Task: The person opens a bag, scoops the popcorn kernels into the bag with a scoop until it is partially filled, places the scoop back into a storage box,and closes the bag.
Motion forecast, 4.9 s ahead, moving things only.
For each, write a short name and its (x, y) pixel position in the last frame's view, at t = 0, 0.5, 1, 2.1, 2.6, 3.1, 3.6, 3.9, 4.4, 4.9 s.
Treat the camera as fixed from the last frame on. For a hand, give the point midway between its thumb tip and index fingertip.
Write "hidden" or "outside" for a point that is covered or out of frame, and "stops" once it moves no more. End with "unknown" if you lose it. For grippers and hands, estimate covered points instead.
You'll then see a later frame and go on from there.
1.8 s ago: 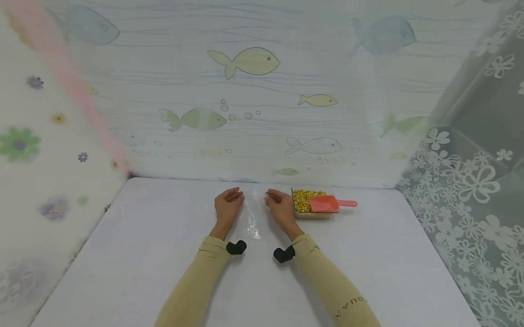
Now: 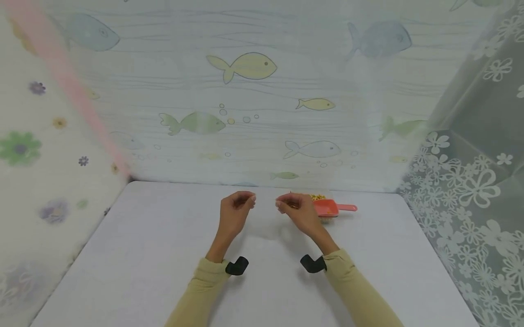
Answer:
left hand: (253, 197) (255, 196) (259, 200) (259, 201) (256, 212) (257, 207) (255, 208) stops
right hand: (274, 203) (276, 208) (278, 210) (274, 213) (279, 208) (273, 214) (275, 213) (274, 211) (275, 212) (265, 214)

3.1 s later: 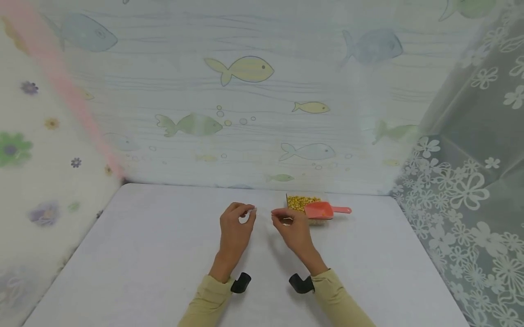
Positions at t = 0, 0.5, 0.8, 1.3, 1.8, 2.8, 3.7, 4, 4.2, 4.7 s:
left hand: (253, 209) (251, 210) (256, 212) (254, 216) (252, 214) (249, 217) (245, 222) stops

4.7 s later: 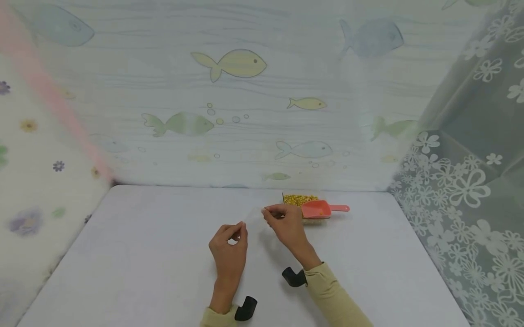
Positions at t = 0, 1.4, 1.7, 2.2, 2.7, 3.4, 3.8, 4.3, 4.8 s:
right hand: (260, 211) (261, 217) (267, 219) (302, 215) (337, 207) (347, 201) stops

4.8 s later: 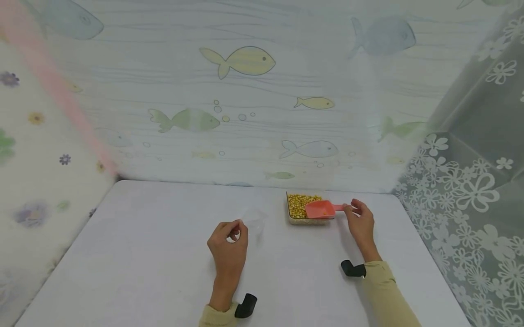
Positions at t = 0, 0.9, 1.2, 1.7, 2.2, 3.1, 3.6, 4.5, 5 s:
red plastic scoop: (324, 210) (320, 209) (318, 206) (315, 203) (312, 203) (318, 202) (314, 204) (317, 203) (319, 199)
right hand: (347, 202) (340, 206) (341, 205) (336, 197) (332, 204) (332, 191) (331, 196) (339, 201) (341, 199)

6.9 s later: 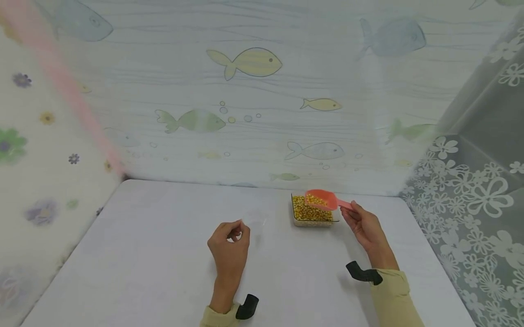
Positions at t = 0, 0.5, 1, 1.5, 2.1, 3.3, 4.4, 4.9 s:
red plastic scoop: (326, 201) (321, 206) (307, 212) (288, 217) (275, 218) (275, 214) (277, 216) (292, 217)
right hand: (347, 202) (342, 205) (328, 210) (310, 211) (299, 211) (298, 202) (301, 204) (318, 209)

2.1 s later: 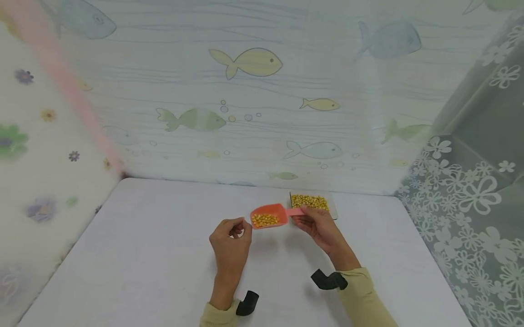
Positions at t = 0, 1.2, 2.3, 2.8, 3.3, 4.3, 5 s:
red plastic scoop: (273, 215) (274, 211) (276, 212) (290, 215) (317, 202) (322, 204) (320, 205)
right hand: (297, 208) (296, 200) (299, 202) (316, 206) (341, 200) (339, 198) (340, 204)

